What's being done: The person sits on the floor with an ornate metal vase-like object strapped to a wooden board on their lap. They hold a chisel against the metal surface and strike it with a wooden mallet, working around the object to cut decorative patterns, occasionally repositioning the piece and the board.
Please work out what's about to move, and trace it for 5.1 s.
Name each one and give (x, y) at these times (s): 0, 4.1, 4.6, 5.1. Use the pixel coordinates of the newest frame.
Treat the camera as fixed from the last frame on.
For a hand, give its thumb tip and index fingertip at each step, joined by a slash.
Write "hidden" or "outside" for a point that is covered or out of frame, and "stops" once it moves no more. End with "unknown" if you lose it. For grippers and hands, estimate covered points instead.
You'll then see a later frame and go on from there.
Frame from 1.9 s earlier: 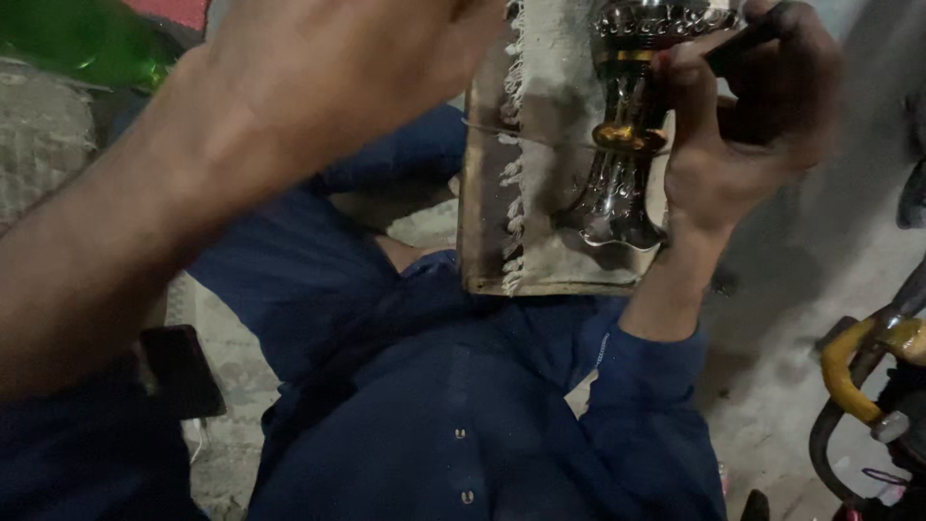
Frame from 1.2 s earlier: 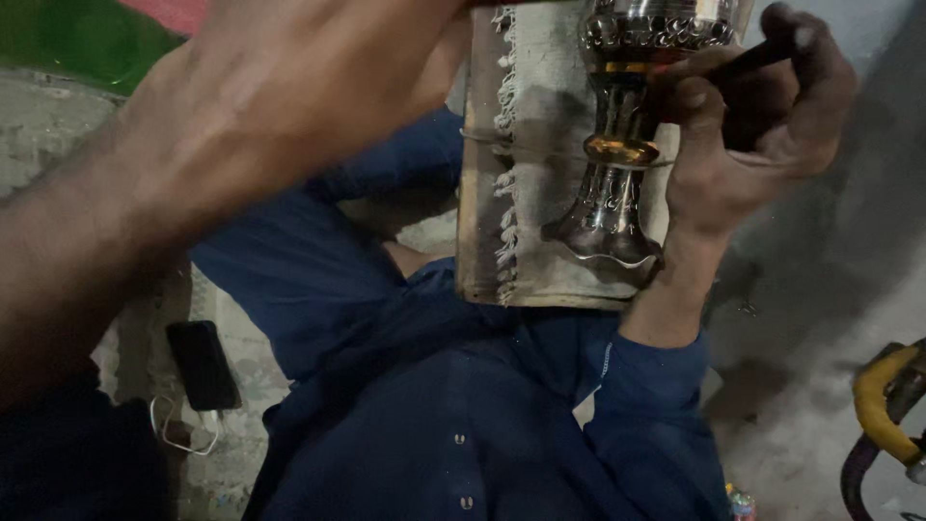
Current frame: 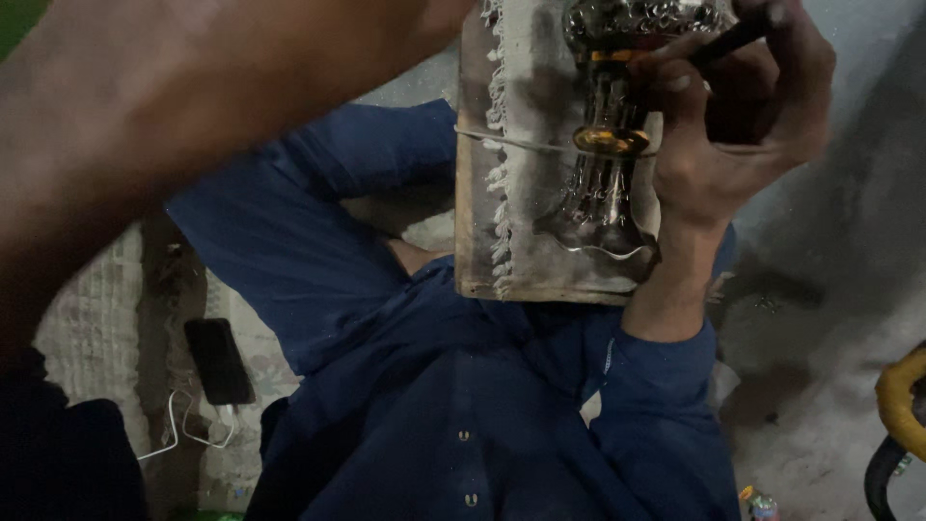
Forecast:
metal chisel: (721, 46) (763, 52) (827, 38) (827, 70)
flat wooden mallet: hidden outside outside (359, 126)
left hand: (427, 22)/(398, 16) outside (365, 8)/outside (608, 244)/(661, 195)
right hand: (696, 50)/outside (737, 30)/outside (838, 26)/outside (829, 54)/(902, 28)

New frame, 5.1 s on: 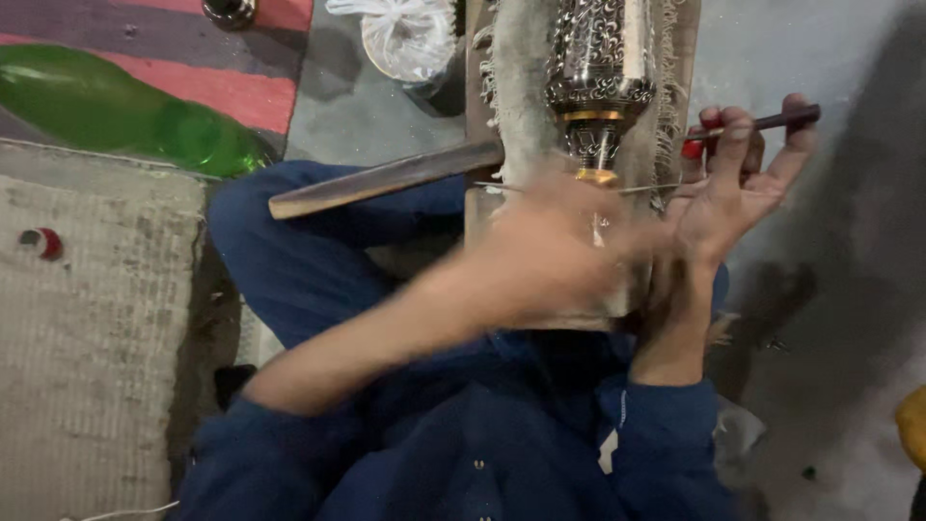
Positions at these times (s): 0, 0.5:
metal chisel: (755, 123) (719, 120)
left hand: (593, 267)/(631, 223) (601, 275)/(620, 269)
right hand: (751, 111)/(806, 90) (685, 136)/(714, 122)

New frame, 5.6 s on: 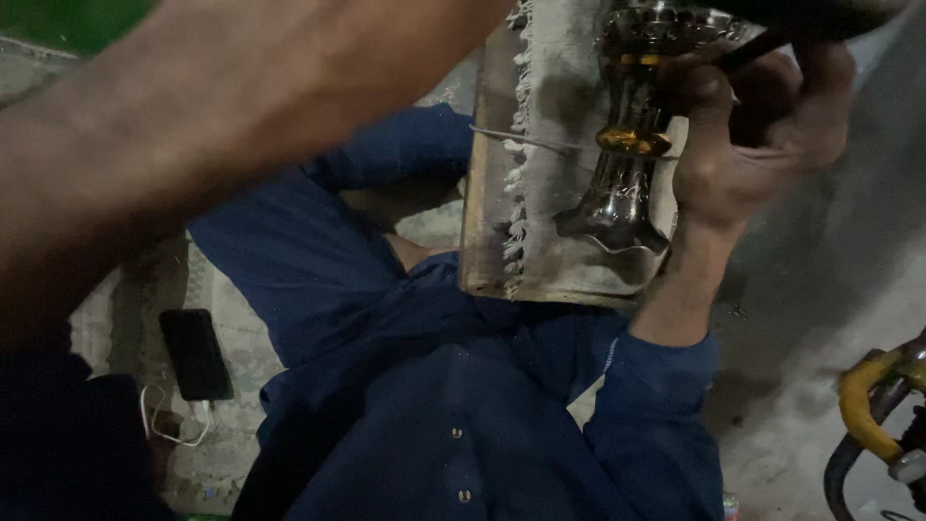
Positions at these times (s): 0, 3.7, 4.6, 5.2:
ornate metal vase: (663, 20) (663, 20) outside outside
metal chisel: (738, 58) (800, 49) (855, 86) (750, 57)
flat wooden mallet: (796, 14) hidden (375, 118) (410, 136)
right hand: (710, 63)/(796, 14) (794, 43)/(845, 8) (811, 93)/(896, 52) (708, 60)/(771, 22)

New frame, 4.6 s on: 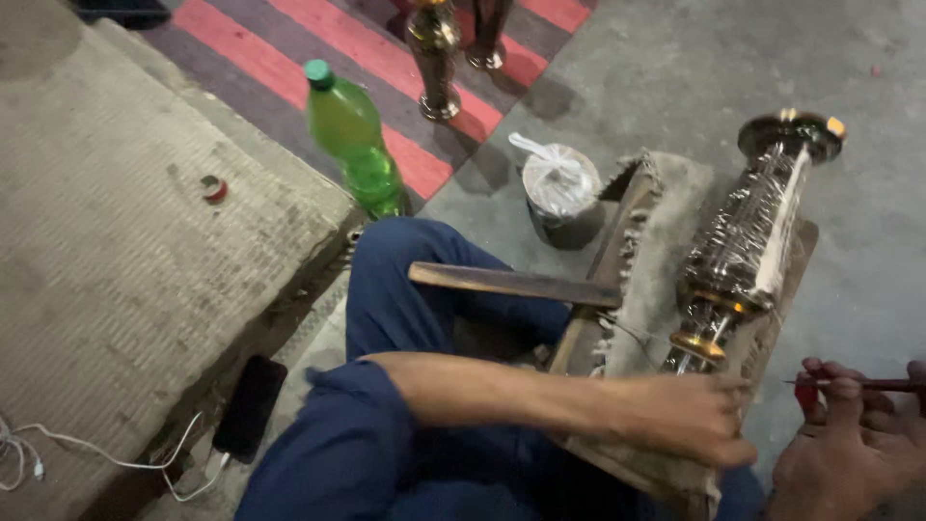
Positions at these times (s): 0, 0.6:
ornate metal vase: (738, 253) (738, 283)
metal chisel: (865, 384) (780, 328)
flat wooden mallet: (514, 284) (531, 303)
left hand: (727, 443)/(741, 437) (522, 321)/(534, 282)
right hand: (832, 378)/(892, 370) (754, 322)/(793, 313)

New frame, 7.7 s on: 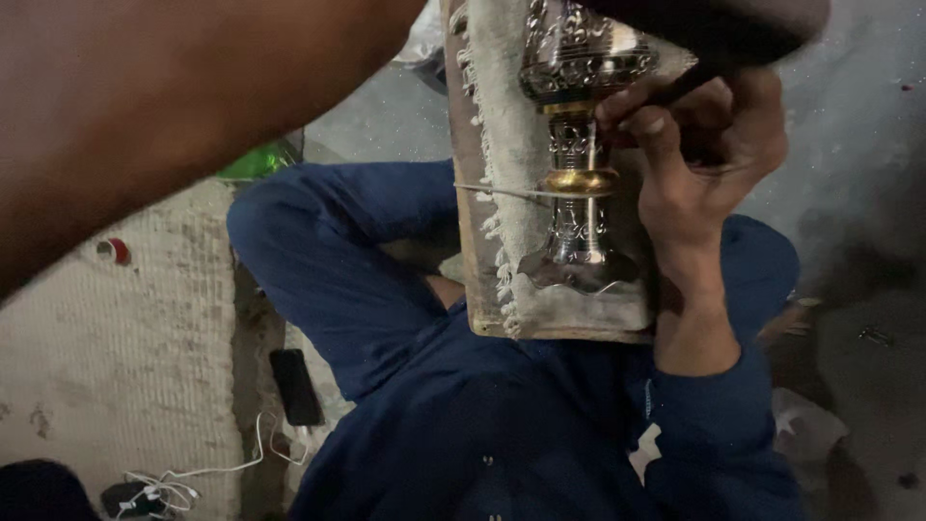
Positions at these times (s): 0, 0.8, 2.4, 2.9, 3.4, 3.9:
ornate metal vase: (582, 55) (582, 55) (549, 23) (532, 38) stops
metal chisel: (674, 90) (699, 85) hidden (643, 69) (596, 67) (594, 69)
flat wooden mallet: (673, 20) outside (383, 270) (392, 274) (356, 130) (502, 33)
left hand: (348, 60)/outside (334, 43)/outside (613, 266)/(644, 254) (393, 300)/(394, 257) (360, 193)/(325, 105) (334, 134)/(340, 108)
right hand: (645, 89)/(709, 9) (659, 85)/(732, 20) (723, 82)/(762, 41) (610, 92)/(652, 34) (577, 80)/(602, 24) (577, 84)/(607, 22)

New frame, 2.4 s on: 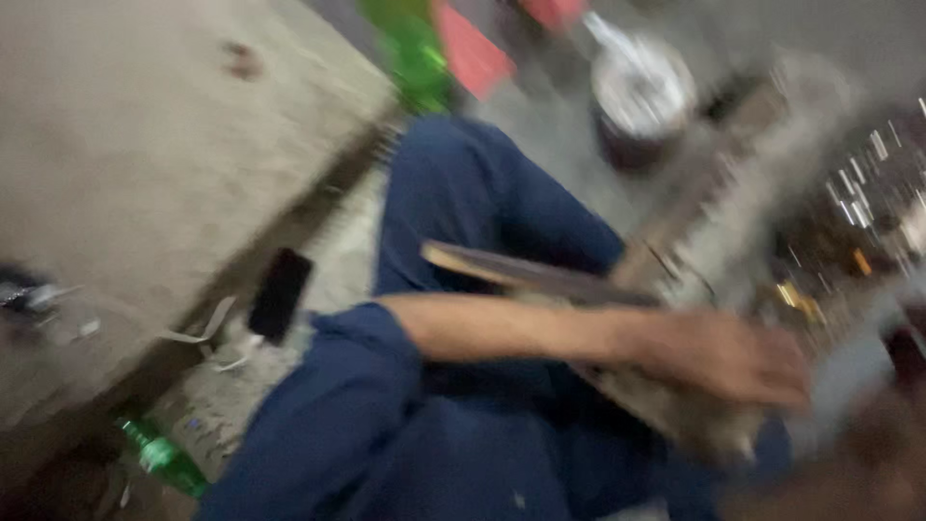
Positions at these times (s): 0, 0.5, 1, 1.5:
flat wooden mallet: (535, 275) (540, 284) (705, 183) outside
left hand: (773, 407)/(830, 418) (530, 305)/(541, 270) (647, 221)/(702, 150) (731, 182)/(737, 167)
right hand: (915, 335)/outside (900, 297)/outside (884, 274)/outside (883, 276)/outside

